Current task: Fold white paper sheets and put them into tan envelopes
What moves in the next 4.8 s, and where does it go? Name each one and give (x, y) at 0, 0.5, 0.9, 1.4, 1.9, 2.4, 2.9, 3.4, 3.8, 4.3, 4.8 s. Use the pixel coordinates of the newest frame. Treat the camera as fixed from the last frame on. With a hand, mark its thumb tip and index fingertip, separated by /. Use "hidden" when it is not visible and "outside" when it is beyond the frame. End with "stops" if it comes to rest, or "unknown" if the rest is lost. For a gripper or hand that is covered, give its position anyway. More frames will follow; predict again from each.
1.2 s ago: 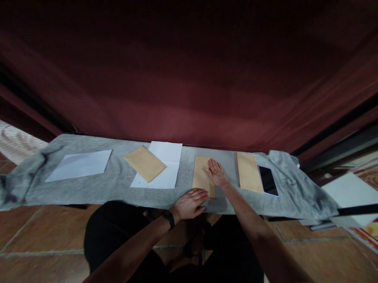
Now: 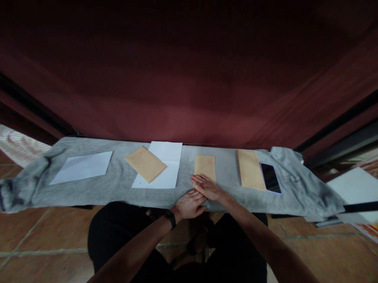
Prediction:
left hand: (205, 209)/(210, 199) (205, 209)/(211, 197) (205, 206)/(211, 196) (204, 200)/(209, 194) (202, 194)/(206, 193) (201, 192)/(206, 192) (200, 192)/(206, 191) (210, 207)/(211, 194) (205, 206)/(203, 192) (199, 200)/(199, 190) (199, 190)/(202, 179)
right hand: (195, 187)/(190, 180) (205, 168)/(205, 160) (207, 175)/(207, 166) (210, 187)/(208, 177) (212, 195)/(209, 187) (205, 205)/(203, 193) (210, 207)/(208, 195) (212, 207)/(209, 195) (211, 206)/(209, 195) (207, 206)/(206, 194) (205, 201)/(205, 190)

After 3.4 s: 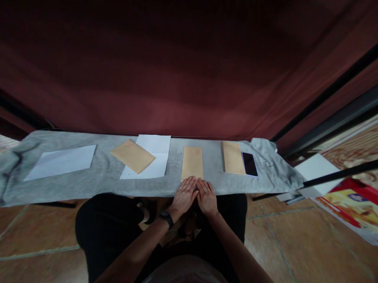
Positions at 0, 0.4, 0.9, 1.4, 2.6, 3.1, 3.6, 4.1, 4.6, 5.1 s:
left hand: (197, 192)/(198, 181) (192, 191)/(190, 179) (187, 187)/(187, 178) (187, 178)/(190, 168) (193, 177)/(189, 173) (191, 177)/(190, 173) (204, 162)/(205, 155) (206, 162)/(208, 155) (206, 176)/(209, 169) (204, 193)/(209, 183)
right hand: (199, 192)/(196, 182) (198, 191)/(196, 182) (194, 191)/(193, 181) (192, 187)/(192, 178) (201, 181)/(198, 183) (200, 189)/(199, 178) (201, 189)/(199, 177) (204, 187)/(201, 179) (206, 186)/(203, 181) (209, 183)/(203, 178)

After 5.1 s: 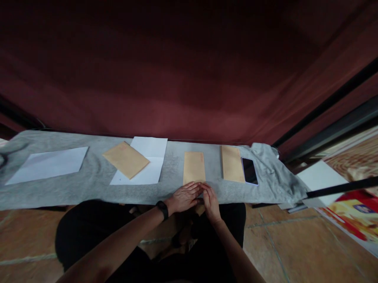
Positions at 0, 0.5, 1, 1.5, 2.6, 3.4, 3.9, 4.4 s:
left hand: (199, 203)/(206, 191) (199, 207)/(203, 193) (199, 207)/(204, 193) (198, 207)/(204, 193) (196, 206)/(202, 194) (194, 204)/(203, 196) (196, 204)/(200, 195) (196, 189)/(193, 177)
right hand: (205, 192)/(200, 186) (198, 181)/(195, 171) (198, 175)/(197, 164) (202, 195)/(199, 182) (199, 176)/(195, 166) (191, 183)/(185, 178) (194, 187)/(192, 178) (200, 185)/(203, 175)

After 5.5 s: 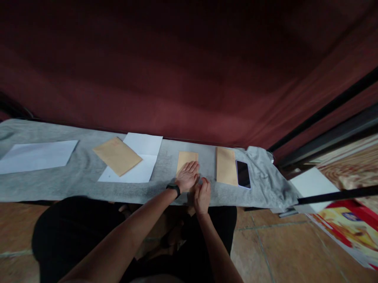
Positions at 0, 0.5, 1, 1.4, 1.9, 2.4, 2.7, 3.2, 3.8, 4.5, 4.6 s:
left hand: (198, 175)/(199, 166) (197, 185)/(201, 176) (197, 192)/(203, 182) (197, 199)/(202, 188) (193, 205)/(197, 194) (187, 206)/(192, 193) (183, 206)/(187, 192) (181, 201)/(182, 190) (182, 196)/(185, 188) (185, 194)/(192, 186) (187, 199)/(193, 189)
right hand: (200, 186)/(200, 178) (200, 186)/(201, 178) (200, 186)/(199, 179) (200, 187)/(197, 180) (193, 191)/(191, 182) (194, 200)/(193, 188) (196, 201)/(195, 190) (197, 198)/(197, 189) (193, 187)/(194, 187) (198, 191)/(197, 193) (200, 190)/(197, 190)

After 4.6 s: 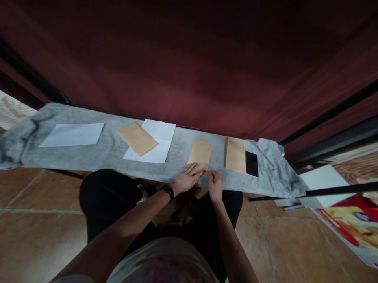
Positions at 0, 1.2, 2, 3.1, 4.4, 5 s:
left hand: (197, 180)/(204, 172) (201, 188)/(206, 175) (200, 187)/(203, 177) (200, 189)/(204, 176) (197, 182)/(202, 174) (206, 176)/(209, 167)
right hand: (210, 173)/(207, 173) (202, 155)/(203, 148) (199, 169)/(196, 161) (194, 154)/(192, 146) (199, 179)/(199, 169) (204, 184)/(202, 175)

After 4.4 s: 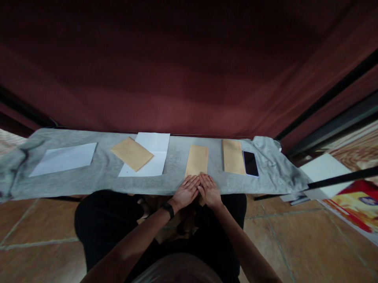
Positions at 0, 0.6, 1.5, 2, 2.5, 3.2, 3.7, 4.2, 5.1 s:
tan envelope: (197, 163) (197, 163) (197, 162) (196, 164) (196, 163) (187, 166) stops
left hand: (198, 191)/(202, 181) (206, 182)/(208, 173) (204, 177)/(207, 168) (198, 182)/(203, 176) (202, 179)/(206, 179) (188, 183)/(186, 182) (181, 179)/(180, 181) stops
right hand: (199, 187)/(198, 176) (205, 191)/(202, 182) (207, 190)/(202, 181) (207, 180)/(204, 175) (213, 181)/(211, 173) (195, 187)/(191, 178) (189, 168)/(187, 160) (187, 165)/(187, 157) (180, 195)/(179, 182)

